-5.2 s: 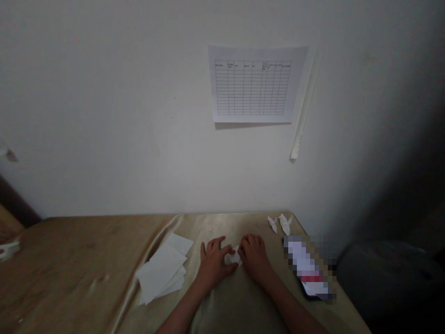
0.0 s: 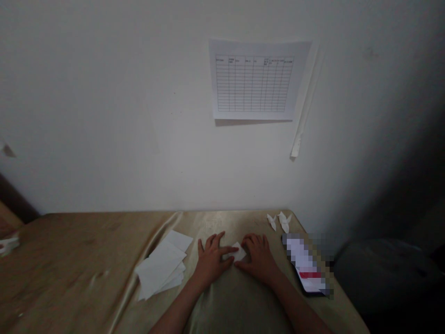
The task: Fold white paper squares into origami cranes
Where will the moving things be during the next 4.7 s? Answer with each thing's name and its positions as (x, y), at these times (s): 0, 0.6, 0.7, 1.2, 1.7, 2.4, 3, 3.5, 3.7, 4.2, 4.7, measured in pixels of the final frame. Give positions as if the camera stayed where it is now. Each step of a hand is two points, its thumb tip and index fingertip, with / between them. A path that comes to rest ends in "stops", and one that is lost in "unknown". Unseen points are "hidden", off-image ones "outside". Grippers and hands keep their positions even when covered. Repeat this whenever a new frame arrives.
right hand: (237, 263)/(241, 247) (240, 254)/(242, 247) (241, 251)/(242, 248) (244, 246)/(243, 246) (245, 244)/(243, 245) (237, 261)/(241, 246) (238, 262)/(238, 244) (245, 255)/(234, 250) (245, 252)/(234, 250) (243, 255)/(234, 252) (238, 255)/(235, 254)

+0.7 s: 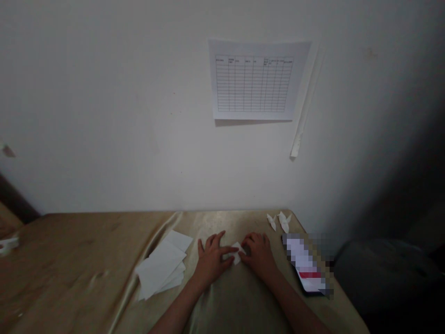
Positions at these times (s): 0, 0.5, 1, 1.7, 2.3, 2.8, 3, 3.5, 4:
right hand: (241, 251)/(242, 248) (244, 246)/(243, 246) (245, 244)/(243, 245) (237, 261)/(241, 246) (238, 262)/(238, 244) (244, 255)/(234, 250) (244, 252)/(234, 250) (243, 255)/(234, 252) (238, 255)/(235, 254)

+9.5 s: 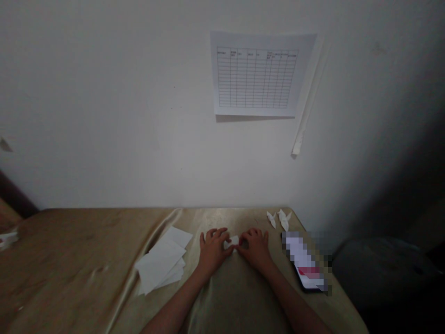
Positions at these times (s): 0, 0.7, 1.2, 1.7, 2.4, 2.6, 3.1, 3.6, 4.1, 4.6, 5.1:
left hand: (232, 248)/(231, 242) (225, 248)/(230, 243) (226, 248)/(230, 242) (223, 245)/(227, 241) (225, 247)/(227, 243) (226, 251)/(227, 244) (228, 258)/(227, 244) (227, 253)/(226, 244) (224, 242)/(228, 241) (224, 251)/(227, 246) (225, 261)/(227, 246)

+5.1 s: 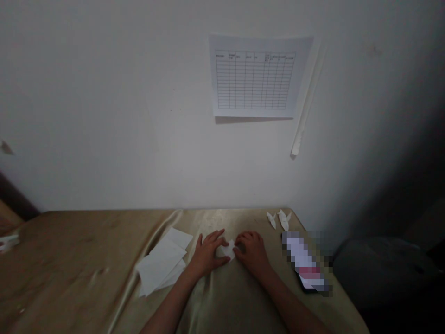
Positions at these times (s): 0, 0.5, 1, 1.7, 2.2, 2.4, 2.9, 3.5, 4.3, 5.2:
small folded white paper: (229, 250) (231, 250) (229, 252) (229, 251) (230, 250) (231, 248) (237, 241) (232, 245) stops
left hand: (225, 262)/(227, 247) (224, 253)/(227, 247) (225, 256)/(231, 244) (226, 251)/(227, 241) (228, 247)/(226, 243) (228, 245)/(226, 242) (223, 242)/(227, 234) (228, 252)/(231, 242) (225, 250)/(228, 241) (228, 257)/(231, 246)
right hand: (236, 248)/(235, 246) (231, 262)/(235, 245) (235, 257)/(233, 246) (233, 255)/(234, 249) (232, 255)/(235, 249) (233, 251)/(236, 251) (244, 244)/(242, 244) (237, 253)/(235, 251) (241, 248)/(234, 241) (244, 247)/(235, 246)

